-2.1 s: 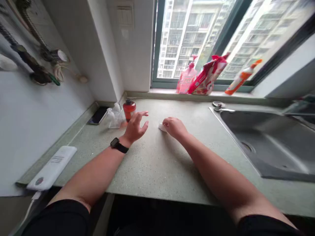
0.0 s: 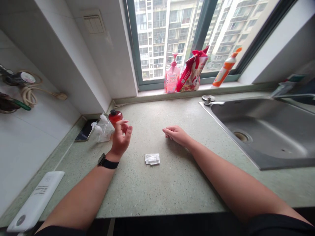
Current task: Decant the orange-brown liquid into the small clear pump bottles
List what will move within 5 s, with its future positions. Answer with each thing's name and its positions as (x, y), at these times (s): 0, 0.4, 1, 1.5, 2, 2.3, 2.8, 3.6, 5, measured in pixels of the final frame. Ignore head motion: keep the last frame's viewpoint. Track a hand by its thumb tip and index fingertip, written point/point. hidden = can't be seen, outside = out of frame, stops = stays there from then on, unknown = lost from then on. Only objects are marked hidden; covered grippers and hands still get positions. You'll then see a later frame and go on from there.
orange-brown bottle: (116, 119) (117, 121) (143, 131) (147, 133) (147, 132) (147, 132) (147, 132) (148, 133) (171, 119)
black screw cap: (113, 112) (113, 112) (142, 121) (146, 123) (146, 123) (146, 123) (147, 122) (167, 105) (189, 133)
left hand: (131, 128)/(128, 123) (123, 121)/(106, 111) (149, 136)/(140, 121) (152, 138)/(145, 123) (152, 138)/(145, 123) (152, 138)/(143, 124) (151, 138)/(143, 124) (152, 138)/(143, 124) (176, 122)/(167, 110)
right hand: (161, 130)/(168, 138) (160, 131)/(164, 138) (159, 126)/(158, 127) (142, 124)/(146, 124) (149, 124)/(148, 121) (144, 125)/(143, 118) (143, 125)/(144, 119) (162, 109)/(161, 99) (185, 120)/(184, 122)

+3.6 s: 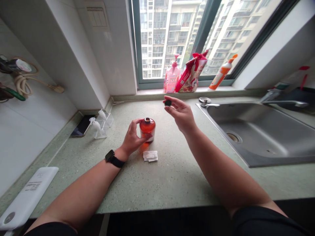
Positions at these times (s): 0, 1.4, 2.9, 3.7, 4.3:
orange-brown bottle: (148, 130) (171, 118) stops
black screw cap: (168, 103) (186, 131) stops
small clear square bottle: (99, 132) (99, 132) (141, 130) (148, 132) (148, 134)
white pump head with tube: (94, 123) (94, 123) (145, 124) (156, 131) (156, 131)
left hand: (151, 135)/(143, 121) (175, 120)/(167, 109) (145, 139)/(134, 121) (151, 140)/(145, 124) (153, 142)/(147, 125)
right hand: (163, 106)/(162, 97) (184, 119)/(183, 121) (150, 131)/(150, 123) (151, 133)/(153, 128) (150, 134)/(151, 129)

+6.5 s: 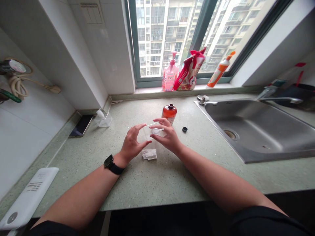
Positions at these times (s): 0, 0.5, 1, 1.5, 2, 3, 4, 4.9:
orange-brown bottle: (169, 115) (169, 115) (169, 115) (169, 115) (169, 115) (169, 115) (166, 119) (164, 121)
white pump head with tube: (158, 131) (165, 124) (167, 129) (195, 119) (202, 130) hidden (199, 131) (199, 131)
left hand: (151, 141)/(146, 125) (149, 139)/(144, 124) (147, 138)/(142, 123) (147, 138)/(142, 123) (147, 137)/(140, 122) (146, 136)/(138, 122) (146, 135)/(139, 123) (147, 137)/(140, 128)
right hand: (150, 135)/(150, 128) (161, 129)/(163, 113) (164, 132)/(164, 129) (191, 123)/(192, 120) (198, 132)/(199, 132) (184, 117)/(185, 109) (162, 127)/(168, 112) (160, 128)/(165, 116)

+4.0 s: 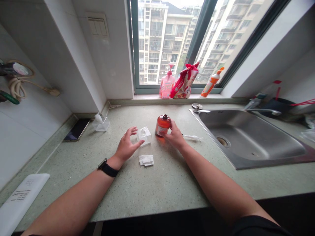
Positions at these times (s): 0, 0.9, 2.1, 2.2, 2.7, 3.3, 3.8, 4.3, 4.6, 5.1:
left hand: (143, 141)/(137, 129) (144, 143)/(137, 133) (147, 143)/(140, 131) (147, 143)/(140, 131) (148, 143)/(141, 132) stops

